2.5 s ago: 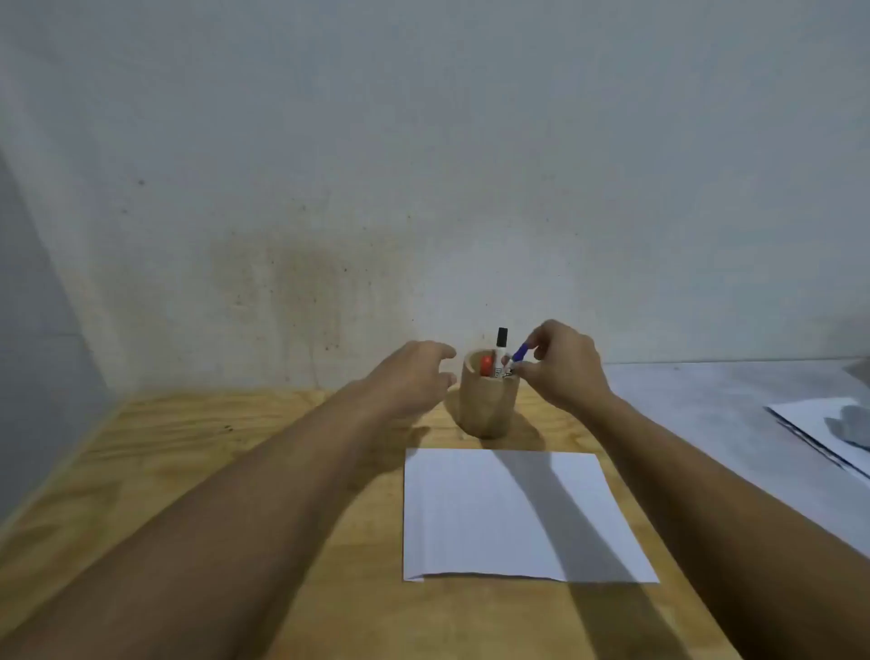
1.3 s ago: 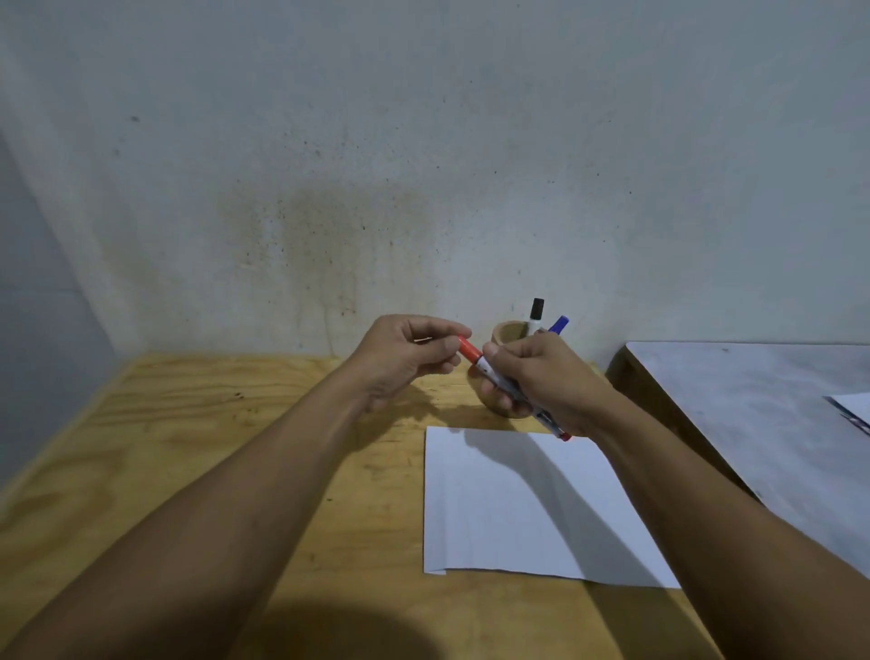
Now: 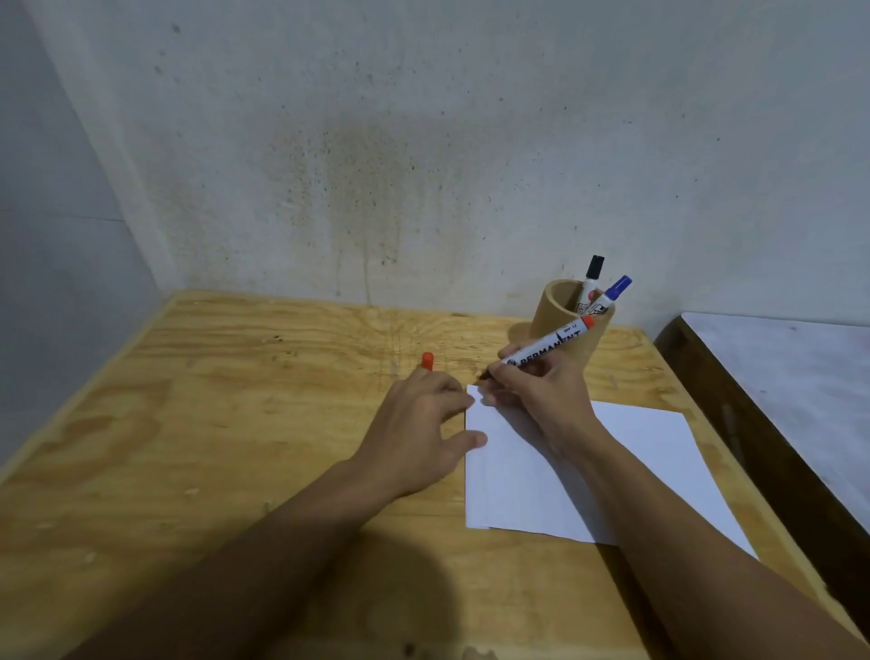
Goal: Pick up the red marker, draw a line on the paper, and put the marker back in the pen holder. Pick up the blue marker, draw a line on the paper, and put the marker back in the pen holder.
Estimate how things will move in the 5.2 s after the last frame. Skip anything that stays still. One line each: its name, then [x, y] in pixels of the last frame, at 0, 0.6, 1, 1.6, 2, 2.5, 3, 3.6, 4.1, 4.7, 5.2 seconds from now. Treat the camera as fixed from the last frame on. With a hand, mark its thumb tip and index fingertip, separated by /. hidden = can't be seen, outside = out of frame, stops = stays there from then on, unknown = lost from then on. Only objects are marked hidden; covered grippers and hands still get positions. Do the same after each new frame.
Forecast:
red marker: [538, 348] [537, 361] [529, 370] [550, 359] [564, 337] [578, 327] [639, 310] [605, 302] [597, 304] stops
blue marker: [601, 305] [601, 305] [601, 305] [601, 305] [601, 305] [601, 305] [601, 305] [601, 301] [601, 298] [704, 238] [623, 299]
red marker cap: [427, 361] [427, 361] [427, 361] [445, 355] [456, 351] [504, 332] [564, 317] [593, 302] [616, 290] stops
blue marker cap: [618, 287] [618, 287] [618, 287] [618, 287] [618, 287] [618, 287] [618, 287] [621, 285] [622, 283] [686, 166] [561, 271]
left hand: [485, 432]/[473, 399] [488, 431]/[474, 393] [487, 435]/[473, 396] [476, 416]/[460, 381] [447, 353]/[451, 343] [493, 338]/[494, 328] [556, 319]/[548, 312] [537, 338]/[559, 308] [530, 340]/[555, 292] [550, 318]/[564, 269] [561, 279]/[572, 263]
right hand: [494, 369]/[496, 363] [487, 375]/[496, 374] [483, 383]/[492, 382] [495, 367]/[509, 363] [531, 339]/[532, 334] [543, 324]/[544, 327] [602, 301]/[587, 313] [613, 285]/[633, 262] [596, 292]/[607, 288] [674, 221]/[669, 165] [597, 280]/[581, 295]

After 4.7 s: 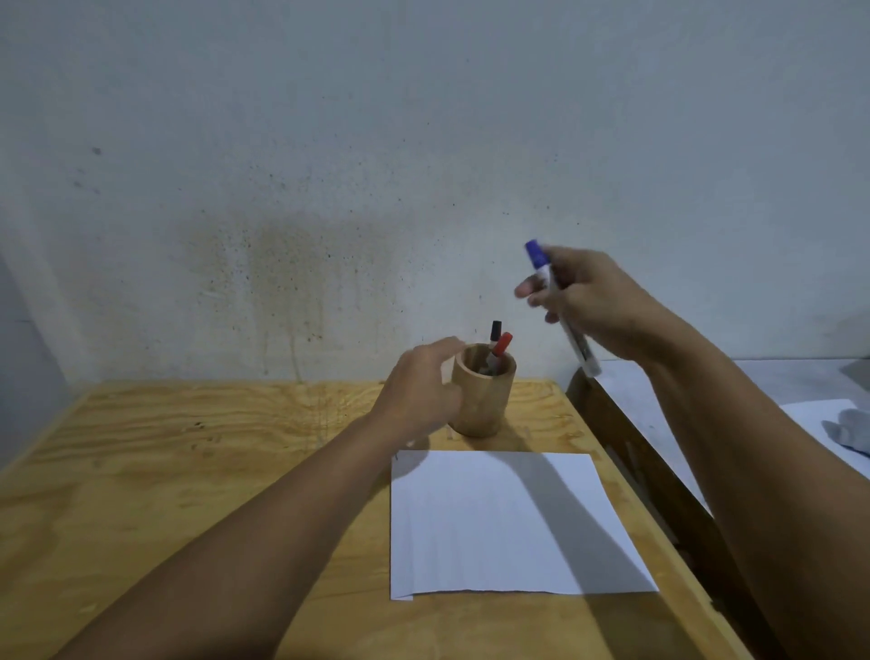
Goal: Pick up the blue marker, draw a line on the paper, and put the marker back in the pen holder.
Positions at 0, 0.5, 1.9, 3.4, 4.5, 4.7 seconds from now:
blue marker: [561, 308] [502, 365] [454, 423] [450, 436] [464, 393] [486, 384]
blue marker cap: [537, 254] [450, 344] [353, 443] [353, 443] [408, 407] [425, 399]
left hand: [454, 382]/[463, 338] [451, 350]/[458, 337] [408, 500]/[395, 465] [409, 500]/[397, 463] [399, 414]/[406, 401] [417, 406]/[423, 398]
right hand: [535, 296]/[528, 253] [478, 350]/[469, 362] [419, 451]/[419, 436] [412, 457]/[418, 454] [444, 391]/[447, 394] [463, 382]/[466, 388]

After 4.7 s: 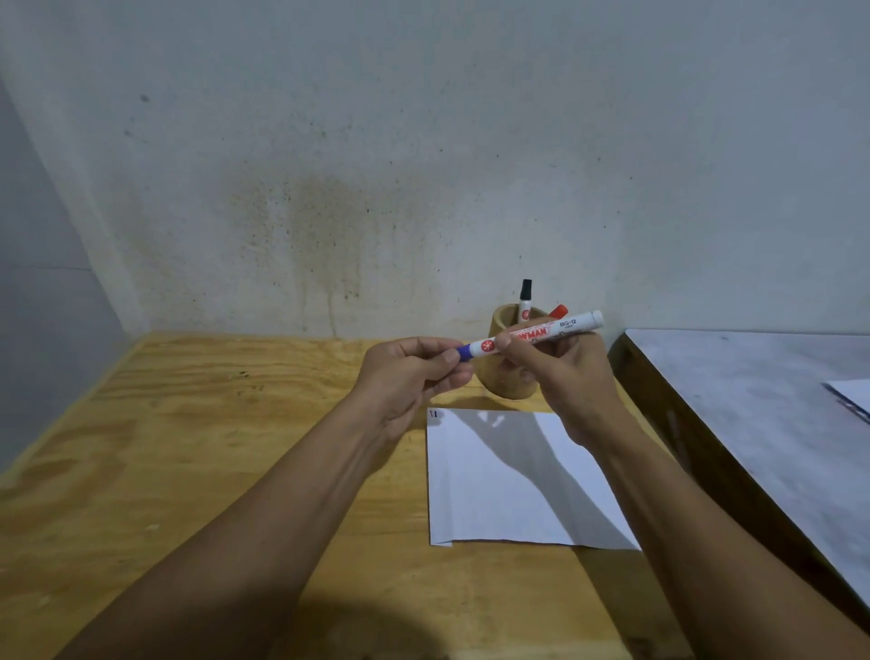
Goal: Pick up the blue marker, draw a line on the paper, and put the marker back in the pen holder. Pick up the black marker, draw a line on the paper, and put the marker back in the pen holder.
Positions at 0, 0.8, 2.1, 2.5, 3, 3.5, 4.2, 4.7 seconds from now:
blue marker: [530, 335] [572, 288] [546, 315] stops
black marker: [525, 310] [525, 310] [591, 218] [557, 311] [528, 336] [524, 345] [512, 340] [496, 385]
blue marker cap: [464, 352] [609, 244] [557, 306] stops
black marker cap: [526, 290] [526, 290] [570, 160] [504, 283] [477, 314] [420, 335] [391, 400] [390, 398]
left hand: [455, 360]/[461, 352] [490, 361]/[511, 325] [485, 364]/[504, 313] [491, 292]/[495, 265] [465, 312]/[472, 305] [413, 325]/[415, 330] [404, 412]/[395, 376] [445, 457]/[432, 432]
right hand: [504, 336]/[505, 343] [583, 256]/[580, 255] [574, 174]/[568, 153] [531, 297]/[524, 296] [501, 326]/[498, 323] [505, 353]/[493, 356] [476, 347]/[466, 355] [461, 406]/[463, 404]

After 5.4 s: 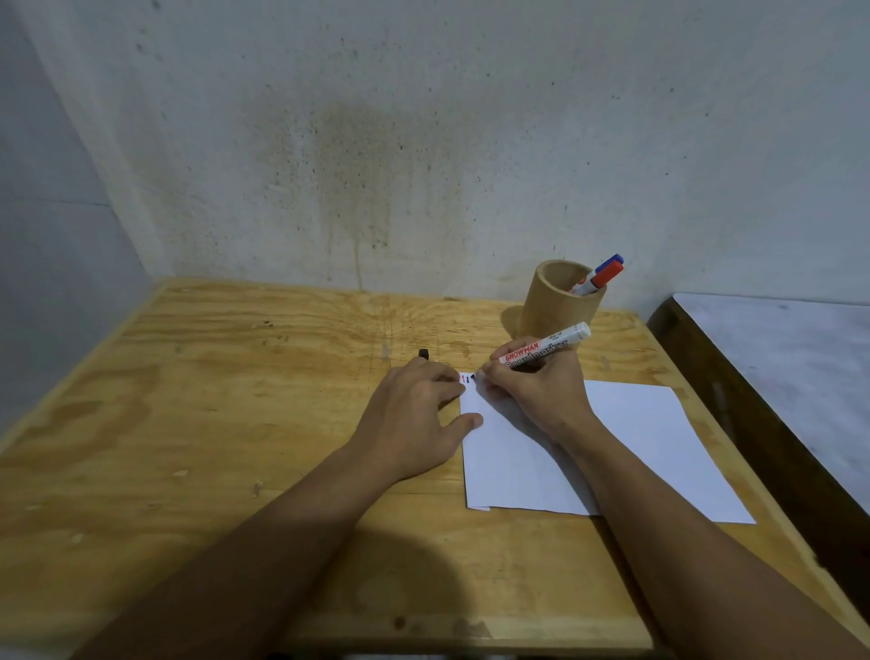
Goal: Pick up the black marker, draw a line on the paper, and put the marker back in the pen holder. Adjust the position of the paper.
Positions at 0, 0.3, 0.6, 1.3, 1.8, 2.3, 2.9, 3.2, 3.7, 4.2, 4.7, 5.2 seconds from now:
black marker: [536, 351] [537, 353] [547, 348] [568, 307] [591, 294] [705, 238] [607, 243] [573, 258] [565, 268] stops
black marker cap: [423, 354] [423, 354] [436, 345] [473, 321] [511, 309] [625, 277] [644, 199] [588, 226] [578, 239] stops
white sheet of paper: [590, 446] [590, 446] [590, 446] [590, 446] [590, 446] [590, 446] [590, 446] [590, 446] [590, 446] [590, 446] [583, 446] [598, 466]
left hand: [482, 413]/[467, 380] [481, 414]/[466, 381] [472, 402]/[458, 367] [461, 334]/[467, 321] [501, 316]/[490, 298] [543, 292]/[541, 277] [517, 316]/[555, 276] [536, 305]/[553, 273] [565, 309]/[551, 284] [564, 313]/[559, 269] [511, 445]/[488, 396] [488, 477]/[480, 416]
right hand: [492, 366]/[495, 363] [493, 373]/[496, 370] [498, 364]/[502, 360] [526, 311]/[529, 312] [556, 291]/[550, 307] [647, 248]/[635, 261] [619, 216]/[619, 193] [572, 233]/[589, 221] [588, 236]/[579, 234] [629, 223]/[613, 221] [571, 430]/[575, 387] [579, 465]/[572, 414]

